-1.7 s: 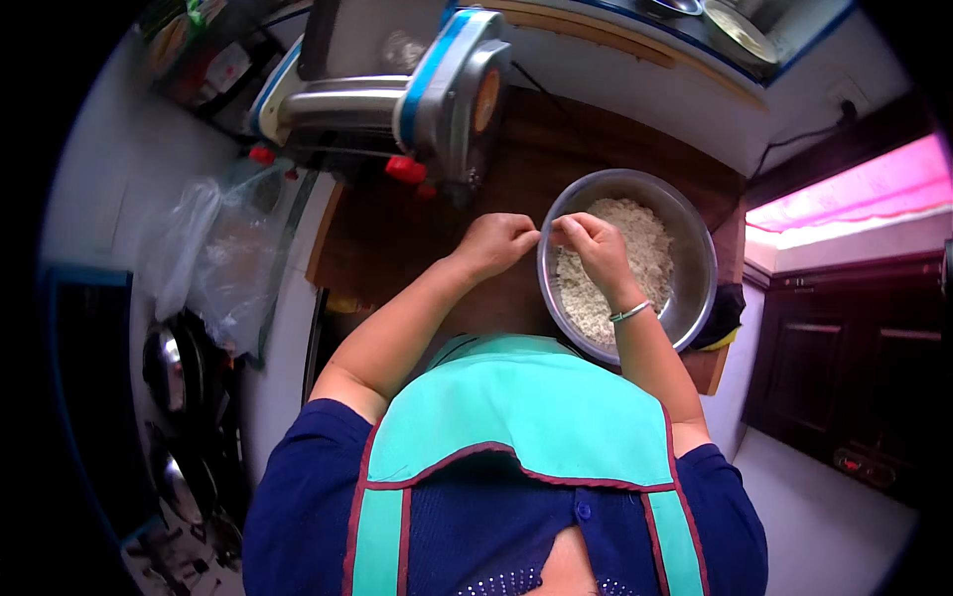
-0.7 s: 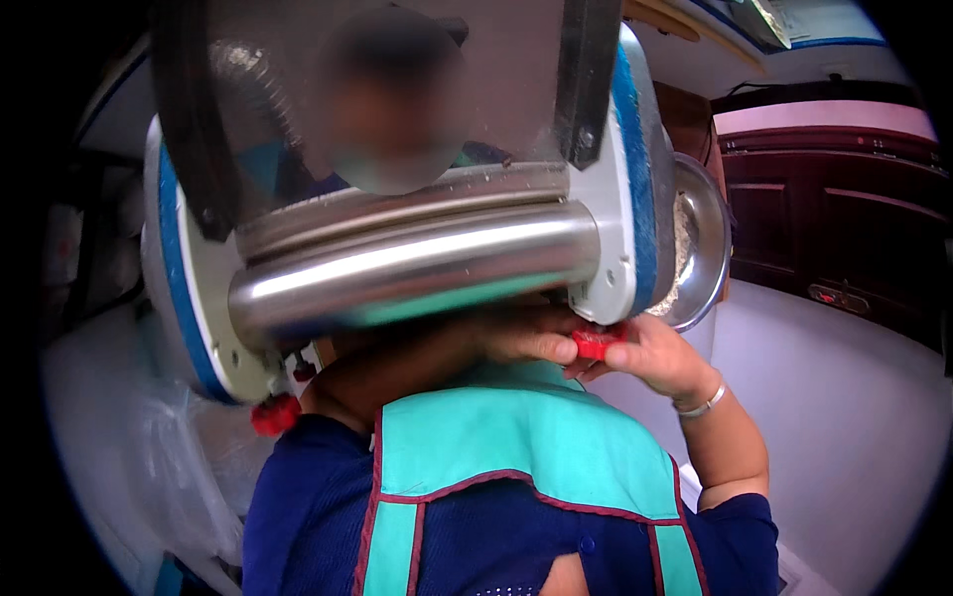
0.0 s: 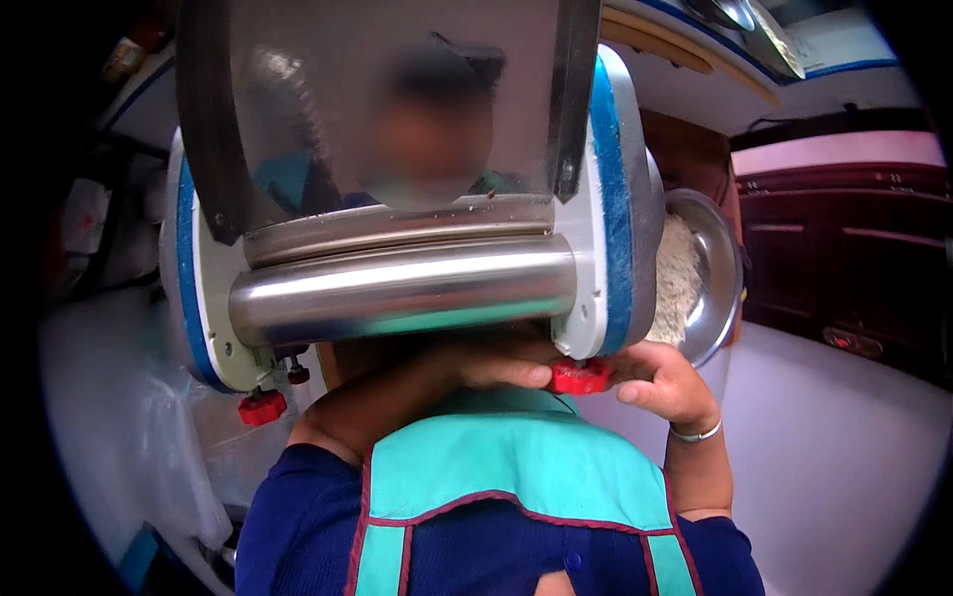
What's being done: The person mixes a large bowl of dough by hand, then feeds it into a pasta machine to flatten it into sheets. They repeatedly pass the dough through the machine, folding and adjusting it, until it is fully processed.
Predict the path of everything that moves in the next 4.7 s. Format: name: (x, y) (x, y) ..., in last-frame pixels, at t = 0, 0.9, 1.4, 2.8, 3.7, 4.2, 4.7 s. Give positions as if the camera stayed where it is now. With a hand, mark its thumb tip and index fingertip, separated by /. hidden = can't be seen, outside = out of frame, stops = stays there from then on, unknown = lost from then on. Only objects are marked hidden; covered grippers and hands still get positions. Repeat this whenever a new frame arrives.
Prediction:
large red adjustment knob: (579, 377) (578, 433) (578, 433) (640, 492) (709, 463) (562, 311) (562, 311)
large red adjustment knob: (262, 407) (262, 407) (262, 407) (262, 407) (262, 407) (262, 407) (250, 298)
left hand: (543, 397)/(592, 358) (621, 417)/(639, 383) (712, 450)/(712, 398) (166, 510)/(152, 460) (188, 452)/(191, 407) (159, 471)/(147, 427) (280, 291)/(244, 303)
right hand: (625, 397)/(593, 356) (777, 310)/(774, 298) (770, 311)/(768, 300) (675, 490)/(657, 466) (688, 456)/(696, 434) (619, 432)/(620, 376) (617, 335)/(612, 308)

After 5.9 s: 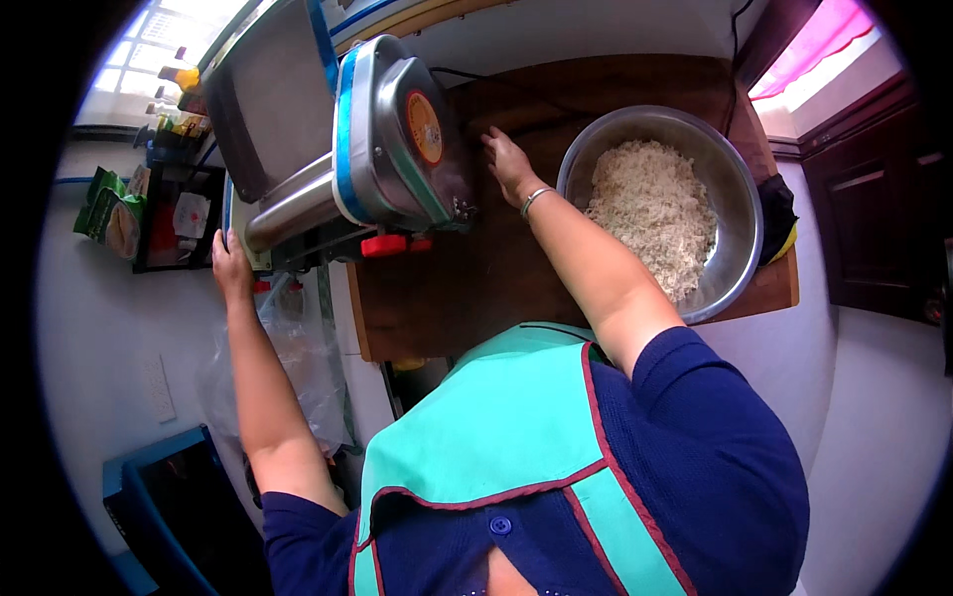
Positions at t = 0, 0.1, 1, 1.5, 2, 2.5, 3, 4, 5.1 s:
left hand: (229, 227)/(219, 226) (231, 214)/(219, 215) (245, 191)/(229, 199) (243, 193)/(228, 202) (245, 192)/(229, 201) (246, 192)/(228, 200) (242, 194)/(229, 204) (241, 201)/(225, 197) (227, 199)/(209, 188)
right hand: (491, 135)/(491, 123) (485, 130)/(484, 119) (477, 113)/(463, 125) (465, 114)/(453, 125) (465, 114)/(451, 125) (470, 111)/(454, 121) (461, 111)/(447, 122) (470, 113)/(452, 128) (476, 119)/(474, 115)

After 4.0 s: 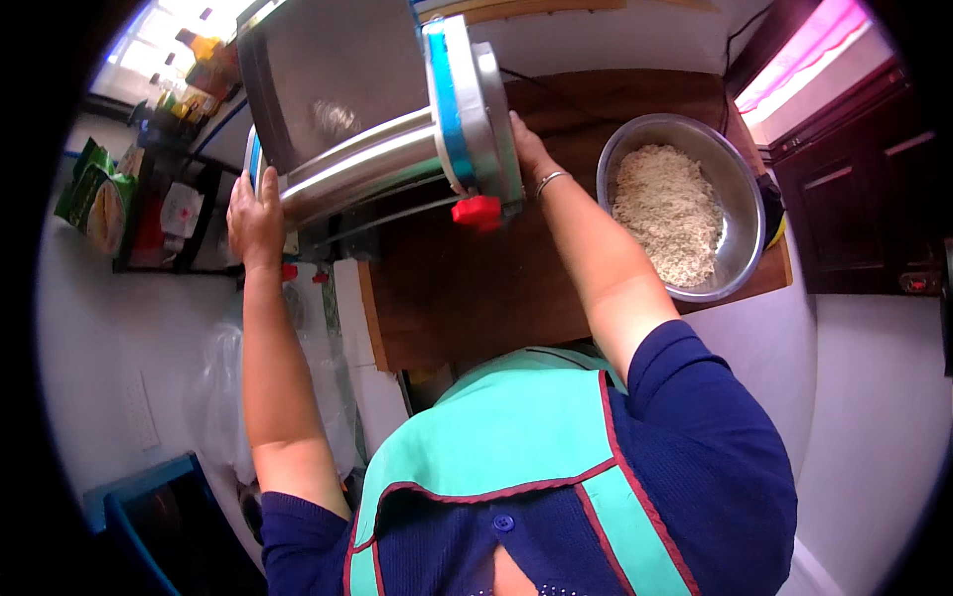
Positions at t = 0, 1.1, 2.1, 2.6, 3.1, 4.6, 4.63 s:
black and yellow cloth: (771, 210) (771, 210) (763, 223) (636, 310) (597, 243) (502, 280) (501, 274)
left hand: (269, 170)/(243, 171) (269, 153)/(242, 143) (725, 251)/(726, 232) (581, 350)/(585, 331) (479, 285)/(480, 273) (459, 321)/(457, 295) (455, 312)/(453, 286)
right hand: (510, 110)/(486, 125) (524, 113)/(515, 112) (733, 251)/(737, 239) (618, 309)/(619, 296) (563, 207)/(576, 190) (467, 280)/(469, 253) (467, 272)/(467, 246)

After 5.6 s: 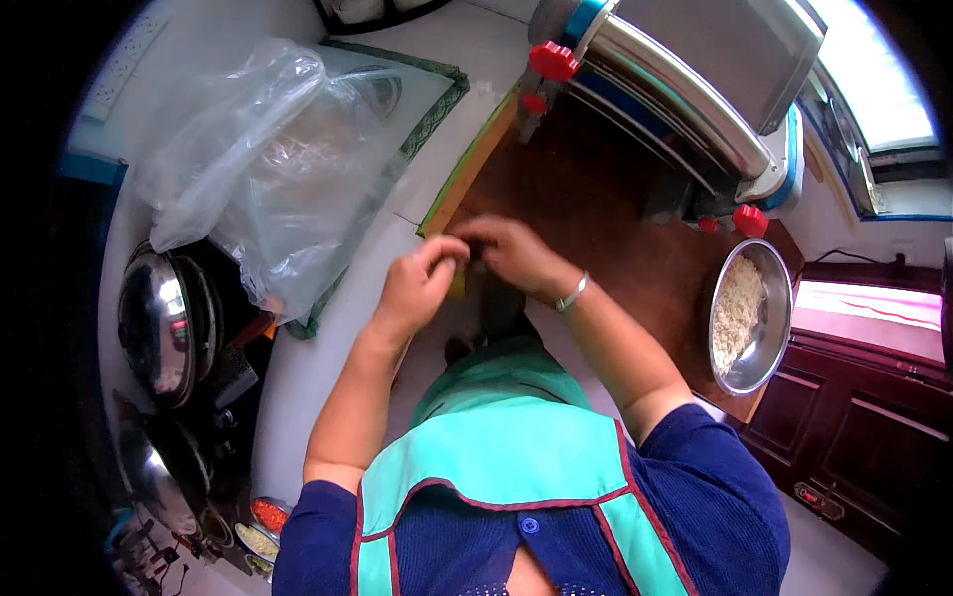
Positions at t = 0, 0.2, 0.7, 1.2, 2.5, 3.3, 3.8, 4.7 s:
crumbly dough: (736, 313) (736, 313) (736, 313) (736, 313) (736, 313) (697, 309) (744, 320) (737, 316)
black and yellow cloth: (476, 268) (487, 128) (607, 237) (568, 265) (763, 387) stops
left hand: (449, 263)/(462, 253) (459, 191)/(461, 167) (600, 273)/(615, 255) (525, 281)/(535, 265) (757, 367)/(775, 359) (703, 277)/(683, 268) (749, 286)/(749, 292) (769, 290)/(762, 299)
right hand: (483, 254)/(459, 242) (481, 173)/(467, 155) (602, 278)/(605, 258) (524, 288)/(523, 277) (786, 358)/(780, 341) (722, 290)/(719, 289) (757, 294)/(757, 279) (748, 299)/(748, 284)

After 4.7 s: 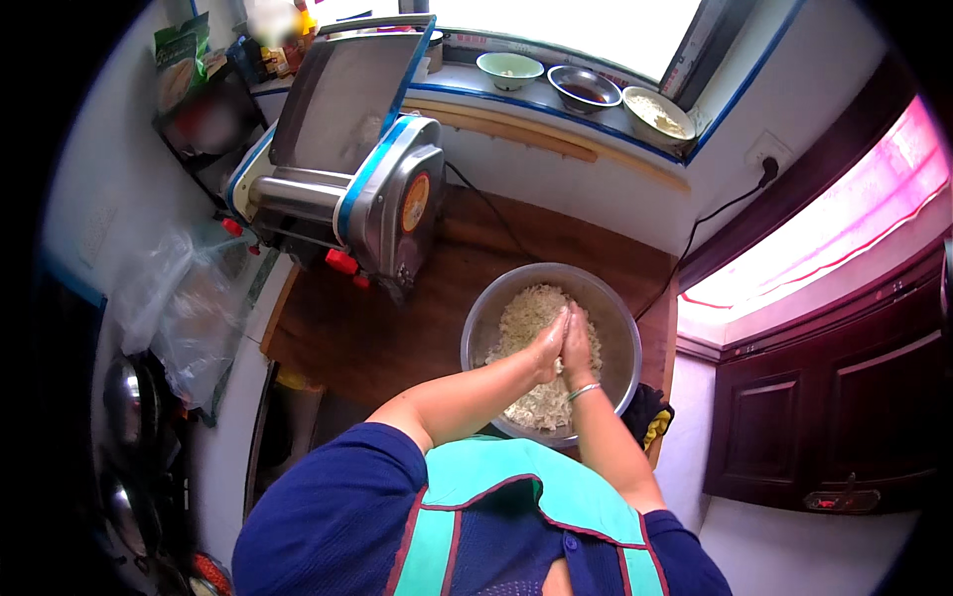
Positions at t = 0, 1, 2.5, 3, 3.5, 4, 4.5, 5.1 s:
crumbly dough: (546, 352) (542, 354) (502, 345) stops
large red adjustment knob: (343, 262) (343, 262) (343, 262) (365, 269) (374, 268) stops
large red adjustment knob: (232, 226) (232, 226) (232, 226) (232, 226) (232, 226) (232, 226) (227, 228) (211, 228)
left hand: (565, 309)/(581, 321) (538, 328)/(535, 321) (495, 369)/(511, 358) (391, 252)/(415, 278) (408, 249)/(407, 271) (334, 230)/(356, 261) (263, 203)/(273, 225) (262, 204)/(268, 227)
right hand: (564, 330)/(569, 313) (585, 334)/(582, 324) (527, 371)/(531, 358) (454, 342)/(457, 335) (447, 349)/(451, 342) (373, 324)/(377, 316) (295, 280)/(296, 275) (295, 279)/(297, 272)

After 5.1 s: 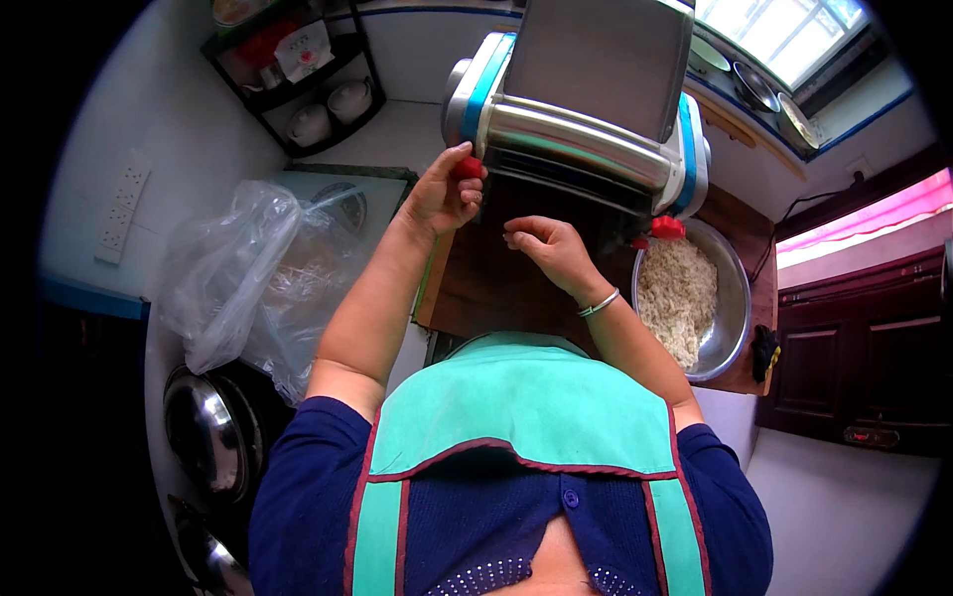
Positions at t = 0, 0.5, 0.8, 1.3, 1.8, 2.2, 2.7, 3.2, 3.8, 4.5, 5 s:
crumbly dough: (676, 299) (676, 299) (676, 299) (673, 301) (676, 303) (676, 302) (700, 316) (700, 316) (700, 316) (700, 316) (664, 307)
large red adjustment knob: (468, 168) (780, 227) stops
left hand: (467, 142)/(477, 172) (604, 268)/(610, 260) (655, 283)/(663, 266) (618, 277)/(619, 243) (615, 278)/(616, 245) (604, 275)/(606, 240) (685, 324)/(697, 308) (797, 324)/(803, 319) (799, 280)/(800, 276) (779, 291)/(775, 284) (633, 263)/(616, 254)
right hand: (516, 236)/(507, 227) (623, 265)/(616, 264) (703, 317)/(708, 309) (723, 339)/(729, 333) (721, 332)/(727, 327) (728, 321)/(734, 313) (772, 354)/(777, 350) (866, 313)/(874, 306) (902, 226)/(904, 223) (803, 298)/(794, 288) (716, 296)/(700, 285)

